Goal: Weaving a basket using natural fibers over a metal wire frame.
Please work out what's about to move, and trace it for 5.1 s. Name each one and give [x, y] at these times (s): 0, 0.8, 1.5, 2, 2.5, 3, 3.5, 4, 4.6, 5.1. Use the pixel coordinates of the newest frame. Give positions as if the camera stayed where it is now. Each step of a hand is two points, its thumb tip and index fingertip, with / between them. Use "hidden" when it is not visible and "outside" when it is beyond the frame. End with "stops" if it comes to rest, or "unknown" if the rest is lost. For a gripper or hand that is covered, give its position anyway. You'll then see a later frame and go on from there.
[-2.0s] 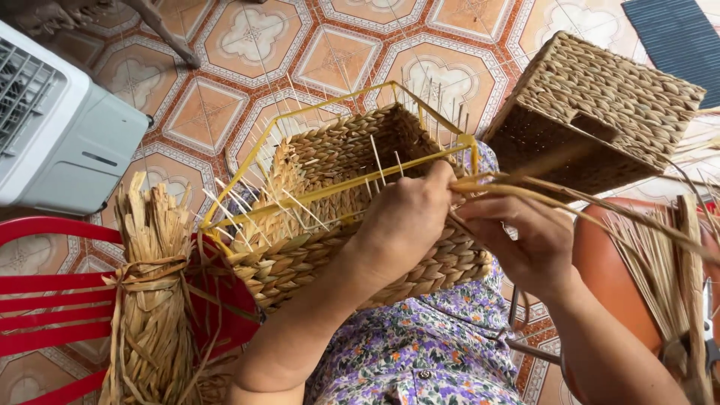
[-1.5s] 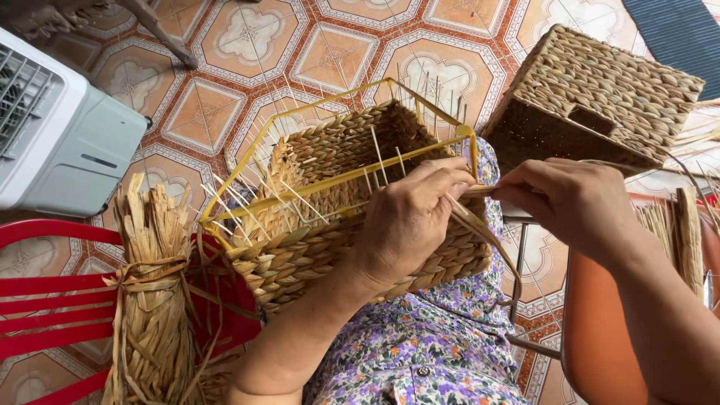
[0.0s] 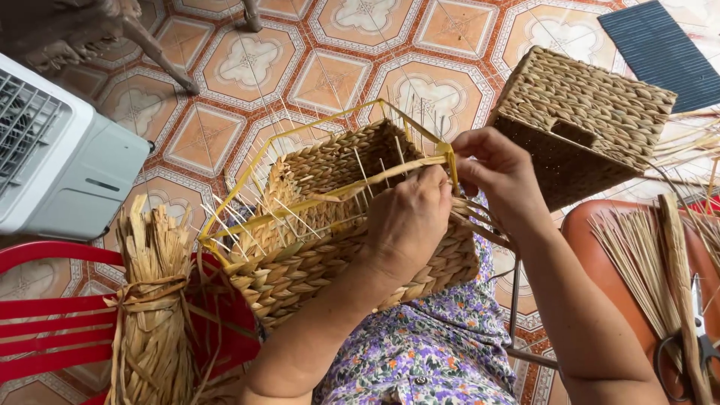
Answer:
long twisted fiber strand: hidden hidden [520, 311] [435, 297] [474, 299] [464, 291] [461, 295] [474, 294] [477, 291] [484, 302]
short fiber strand: hidden [510, 253] [471, 172] [450, 126] [482, 133] [467, 141] [443, 179] [439, 189] [421, 205] [390, 265]
left hand: [449, 186]/[439, 188] [479, 217]/[479, 184] [448, 193]/[454, 181] [429, 194]/[436, 167] [448, 187]/[435, 182] [453, 181]/[431, 183] [454, 198]/[428, 194] [449, 208]/[433, 200] [427, 233]/[427, 207] [394, 293]/[395, 309]
right hand: [459, 162]/[457, 149] [577, 237]/[558, 236] [463, 182]/[464, 169] [456, 182]/[456, 173] [462, 199]/[448, 187] [464, 199]/[471, 176] [459, 202]/[468, 183] [460, 202]/[467, 185] [461, 200]/[466, 184] [463, 209]/[452, 181]

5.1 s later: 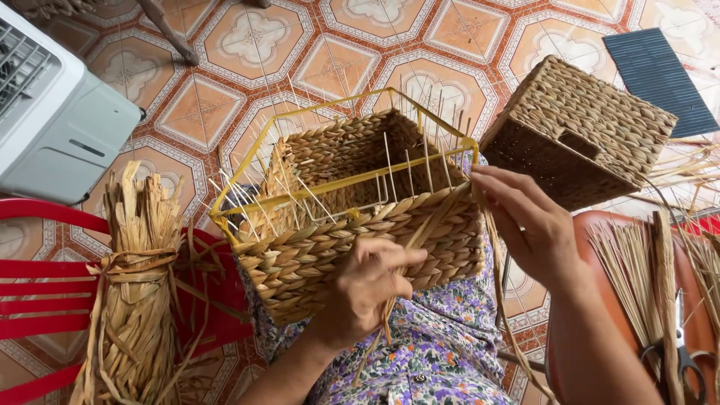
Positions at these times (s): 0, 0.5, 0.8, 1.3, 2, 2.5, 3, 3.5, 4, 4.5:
long twisted fiber strand: [499, 292] [435, 184] [470, 182] [411, 203] [457, 99] [348, 246] [343, 178] [350, 237] [403, 215] [399, 162]
short fiber strand: [414, 247] [422, 265] [422, 265] [422, 265] [461, 154] [451, 235] hidden hidden hidden hidden
left hand: [409, 278]/[408, 294] [436, 205]/[442, 184] [471, 224]/[474, 212] [426, 225]/[408, 210] [393, 199]/[413, 199] [449, 228]/[441, 221] [405, 228]/[394, 223] [427, 244]/[422, 213] [396, 223]/[389, 213] [400, 203]/[394, 179]
right hand: [485, 201]/[479, 172] [467, 184]/[465, 171] [465, 178]/[460, 173] [459, 179]/[463, 177] [447, 190]/[446, 177] [441, 195]/[433, 181] [441, 188]/[442, 186] [435, 185]/[439, 183] [420, 213]/[414, 194] [428, 196]/[429, 184]

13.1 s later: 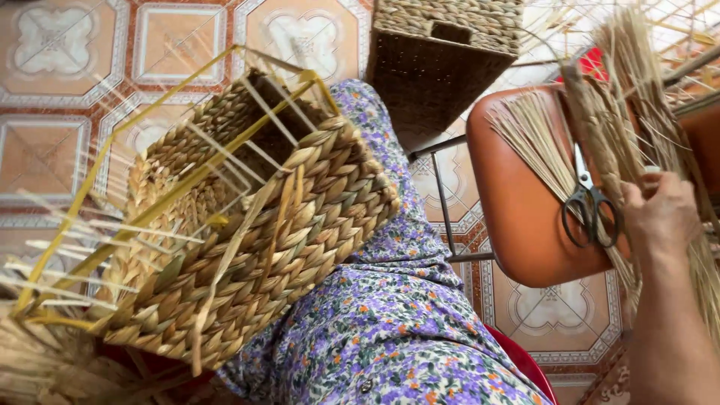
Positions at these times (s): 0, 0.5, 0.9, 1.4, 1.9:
black-handled scissors: [587, 197] [481, 248] [370, 302] [178, 395] [135, 388]
bundle of dried flat fibers: [45, 366] [88, 342] [95, 367] [95, 371] [63, 390]

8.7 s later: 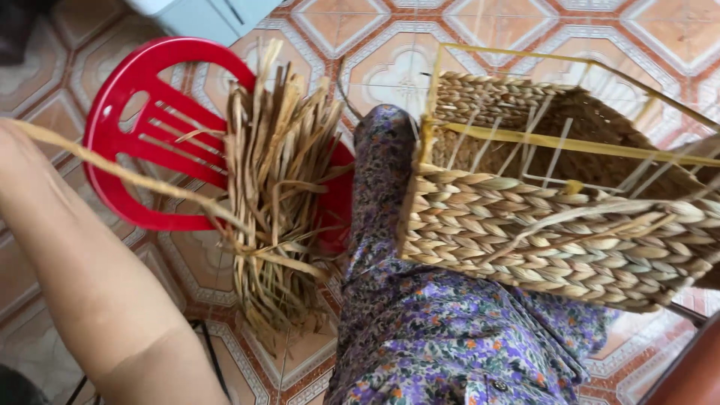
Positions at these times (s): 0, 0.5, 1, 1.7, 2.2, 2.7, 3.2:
unfinished woven basket on yellow wire frame: [562, 191] [562, 191] [562, 191] [559, 169] [550, 171] [543, 175] [543, 177]
long twisted fiber strand: [568, 216] [568, 216] [568, 216] [653, 196] hidden hidden hidden
long flat fiber strand: hidden [293, 199] [496, 262] [473, 240] [465, 246] [452, 236] [495, 184]

